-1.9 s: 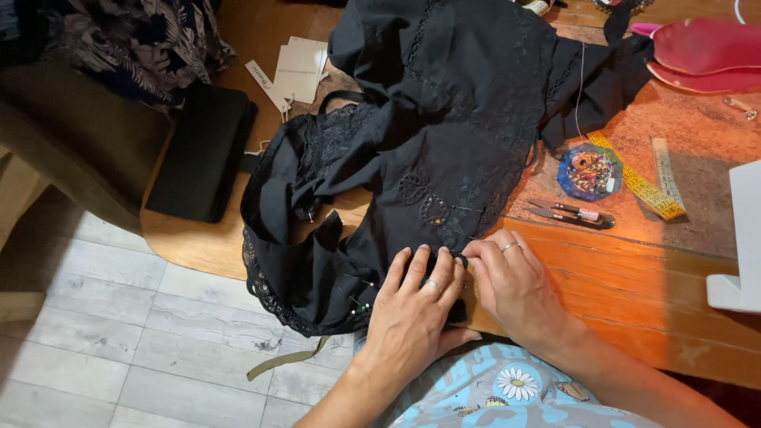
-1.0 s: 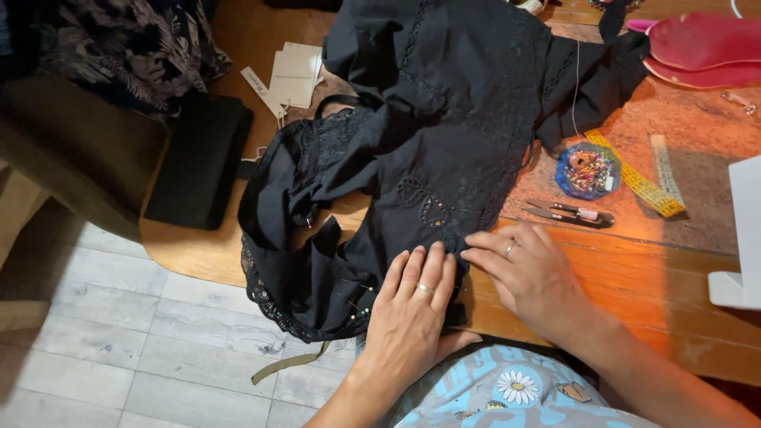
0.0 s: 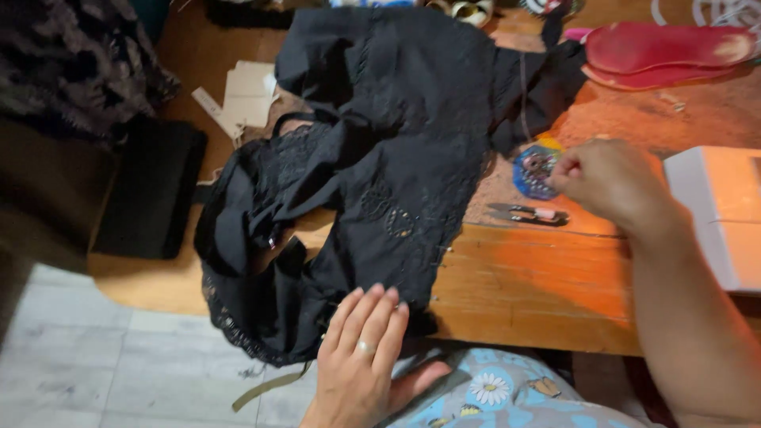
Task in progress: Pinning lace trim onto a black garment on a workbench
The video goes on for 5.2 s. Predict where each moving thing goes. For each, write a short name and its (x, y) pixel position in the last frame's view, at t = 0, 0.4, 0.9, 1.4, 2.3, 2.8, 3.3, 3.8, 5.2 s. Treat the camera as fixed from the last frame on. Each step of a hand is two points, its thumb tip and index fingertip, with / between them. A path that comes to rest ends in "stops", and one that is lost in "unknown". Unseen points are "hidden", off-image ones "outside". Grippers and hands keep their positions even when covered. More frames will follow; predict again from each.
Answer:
ball-head sewing pin: (551, 175) (566, 186) (527, 219) (463, 280) (433, 282) stops
left hand: (451, 367)/(405, 311) (430, 376)/(390, 363) (438, 377)/(400, 365) (439, 370)/(406, 353) (447, 359)/(415, 319) (445, 357)/(414, 319) (446, 352)/(421, 306) (454, 345)/(424, 291) (456, 345)/(427, 289)
right hand: (559, 179)/(566, 190) (586, 181)/(583, 186) (546, 228)/(538, 222) (485, 287)/(475, 276) (453, 286)/(439, 279) stops

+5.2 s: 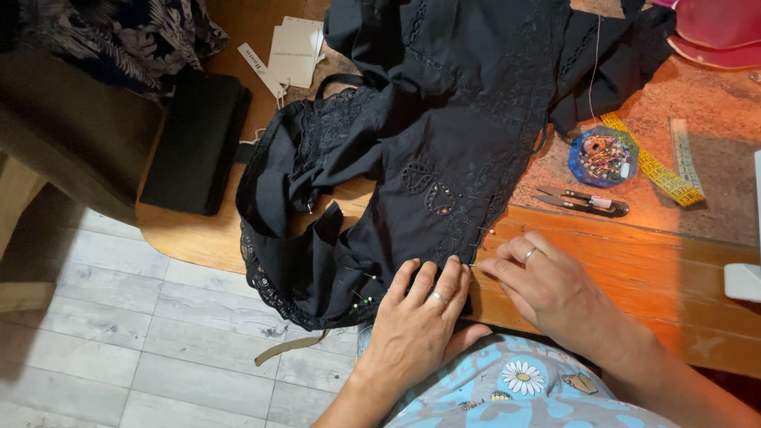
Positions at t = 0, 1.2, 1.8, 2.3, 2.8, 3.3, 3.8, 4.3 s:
right hand: (497, 273)/(483, 263) (484, 269)/(478, 263) (479, 269)/(478, 259) (477, 269)/(477, 264) (474, 269)/(473, 263) (473, 281)/(471, 265) stops

